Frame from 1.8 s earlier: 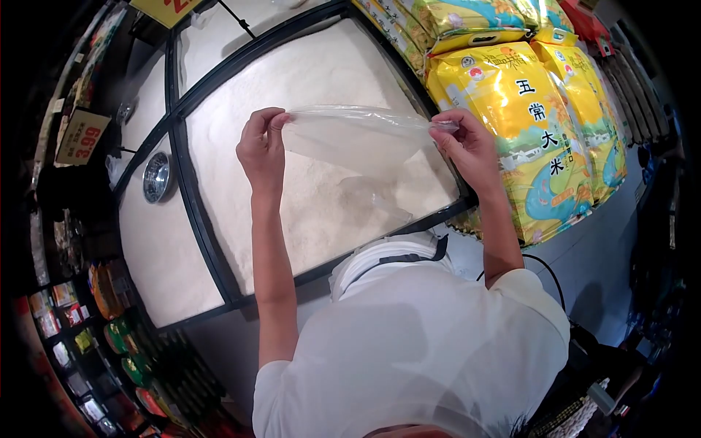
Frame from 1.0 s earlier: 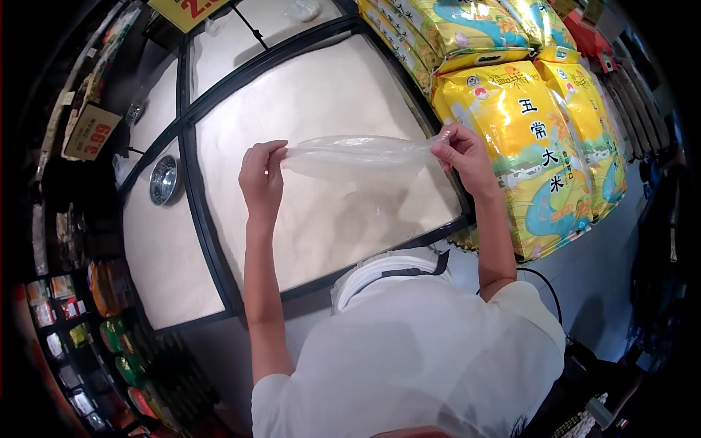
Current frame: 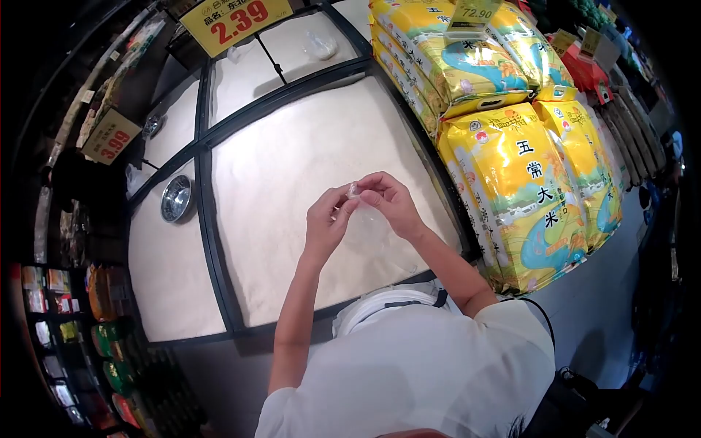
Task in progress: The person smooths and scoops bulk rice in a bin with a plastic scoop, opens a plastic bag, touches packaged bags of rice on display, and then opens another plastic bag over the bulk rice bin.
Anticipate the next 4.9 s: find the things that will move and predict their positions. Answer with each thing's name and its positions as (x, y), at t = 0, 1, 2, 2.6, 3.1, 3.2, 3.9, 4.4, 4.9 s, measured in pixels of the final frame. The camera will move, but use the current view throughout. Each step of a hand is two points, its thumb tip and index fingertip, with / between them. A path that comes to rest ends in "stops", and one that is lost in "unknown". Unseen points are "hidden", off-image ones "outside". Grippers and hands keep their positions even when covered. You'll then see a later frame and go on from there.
clear plastic bag: (367, 224) (341, 194) (384, 143) stops
left hand: (356, 201)/(351, 181) (285, 188)/(281, 178) (326, 282)/(303, 272) (331, 289)/(316, 274) (323, 293)/(323, 282) (325, 294)/(324, 284) (322, 291)/(324, 284) (318, 289)/(318, 283) (310, 295)/(289, 301)
right hand: (363, 199)/(359, 179) (381, 205)/(385, 195) (399, 247)/(398, 235) (383, 323)/(381, 317) (367, 360)/(366, 352) (367, 362)/(366, 355) (365, 341)/(360, 331) (470, 383)/(469, 385) (479, 367)/(479, 363)

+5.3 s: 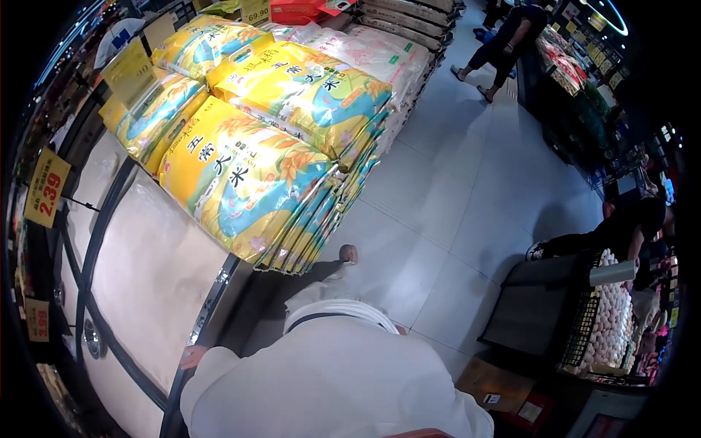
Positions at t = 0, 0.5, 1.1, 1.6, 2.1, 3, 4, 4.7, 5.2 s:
left hand: (185, 338)/(179, 350) (277, 303)/(268, 309) (321, 256)/(313, 259) (382, 174)/(378, 179) (405, 149)/(405, 150) (446, 79)/(445, 76) (368, 42)/(346, 39) (364, 45)/(341, 43) (378, 47)/(354, 41)
right hand: (383, 327)/(383, 325) (421, 252)/(419, 250) (423, 236)/(423, 240) (452, 176)/(449, 177) (462, 181)/(461, 183) (447, 82)/(442, 78) (434, 62)/(429, 63) (427, 68)/(422, 69) (429, 73)/(424, 74)

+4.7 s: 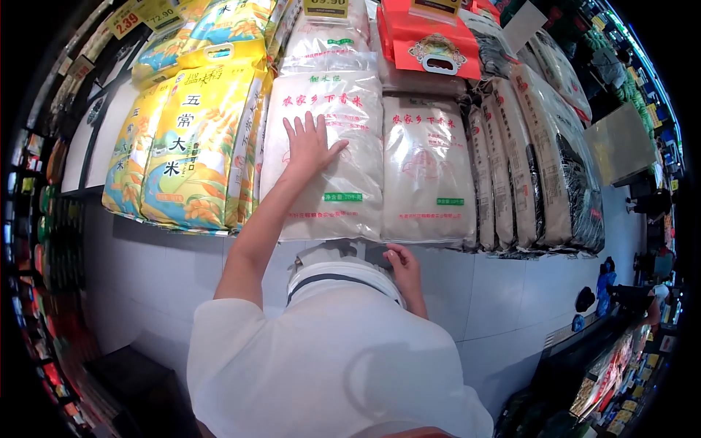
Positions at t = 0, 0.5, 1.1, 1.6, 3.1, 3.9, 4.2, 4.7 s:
left hand: (344, 142)/(318, 114) (354, 162)/(326, 125) (354, 166)/(330, 131) (356, 166)/(331, 130) (486, 291)/(492, 271) (539, 316)/(552, 299) (581, 277)/(591, 252) (585, 231)/(586, 208)
right hand: (389, 253)/(387, 246) (377, 261)/(377, 254) (347, 201)/(363, 175) (364, 199)/(380, 175) (465, 316)/(467, 307) (509, 329)/(509, 323) (539, 315)/(538, 311) (563, 279)/(561, 275)

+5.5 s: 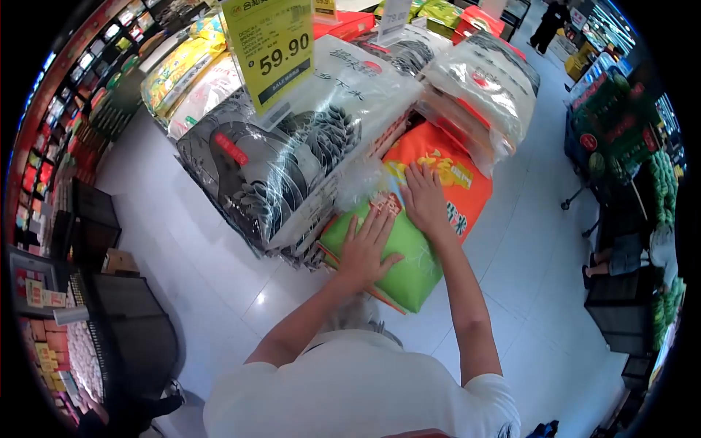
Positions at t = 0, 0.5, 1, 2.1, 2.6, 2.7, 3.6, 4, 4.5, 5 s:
left hand: (402, 256)/(391, 216) (412, 240)/(392, 199) (404, 273)/(376, 252) (424, 301)/(427, 307) (444, 249)/(424, 227) (444, 243)/(420, 216) (445, 239)/(421, 214) (441, 242)/(423, 218) (460, 342)/(455, 325) (450, 336)/(440, 317)
right hand: (404, 188)/(410, 167) (401, 180)/(407, 159) (431, 223)/(434, 192) (447, 262)/(432, 258) (465, 245)/(459, 232) (459, 226)/(460, 203) (479, 257)/(473, 250) (480, 310)/(477, 306) (467, 334)/(466, 333) (482, 328)/(480, 328)

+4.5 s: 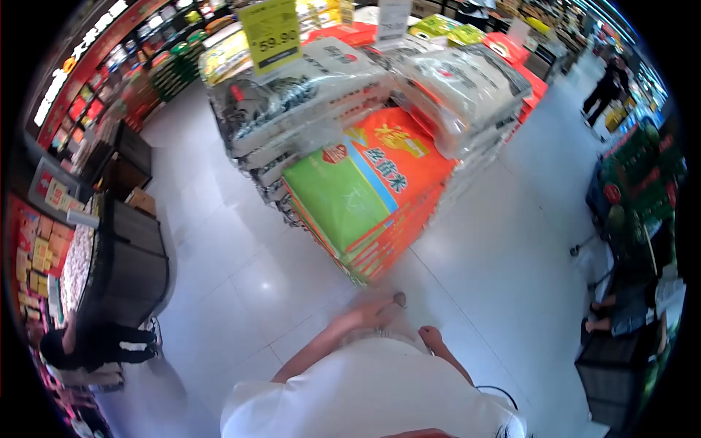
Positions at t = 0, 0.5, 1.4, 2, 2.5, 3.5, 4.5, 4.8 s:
left hand: (390, 314)/(391, 296) (380, 301)/(376, 282) (507, 158)/(503, 126) (489, 122)/(486, 101) (491, 123)/(492, 113) (536, 164)/(530, 159) (563, 148)/(558, 145) (560, 141)/(556, 138)
right hand: (418, 330)/(418, 330) (438, 330)/(437, 332) (500, 319)/(499, 322) (520, 253)/(518, 256) (504, 221)/(501, 222) (535, 210)/(532, 212) (554, 211)/(553, 212) (558, 202)/(557, 203)

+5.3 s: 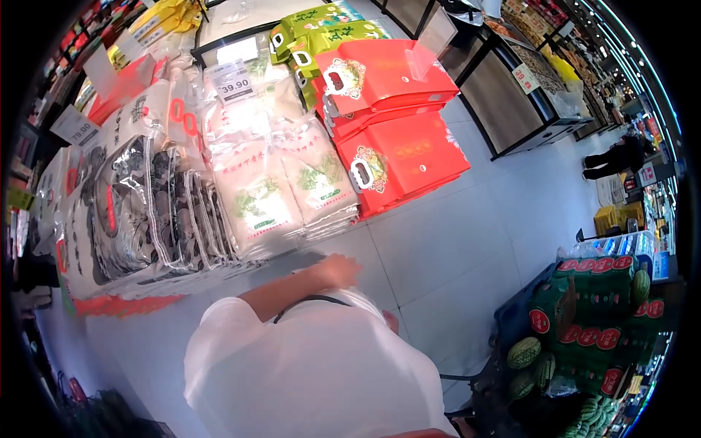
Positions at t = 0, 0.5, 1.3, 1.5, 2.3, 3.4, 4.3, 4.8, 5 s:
left hand: (355, 286)/(357, 269) (393, 267)/(389, 253) (486, 254)/(481, 243) (494, 250)/(489, 242) (508, 191)/(502, 182) (495, 137)/(482, 131) (483, 100)/(471, 100) (455, 65)/(443, 63) (441, 56)/(429, 54)
right hand: (379, 312)/(378, 310) (415, 300)/(415, 298) (468, 293)/(468, 292) (477, 279)/(476, 278) (503, 221)/(500, 220) (486, 147)/(483, 150) (479, 119)/(477, 121) (456, 90)/(454, 93) (445, 85)/(443, 87)

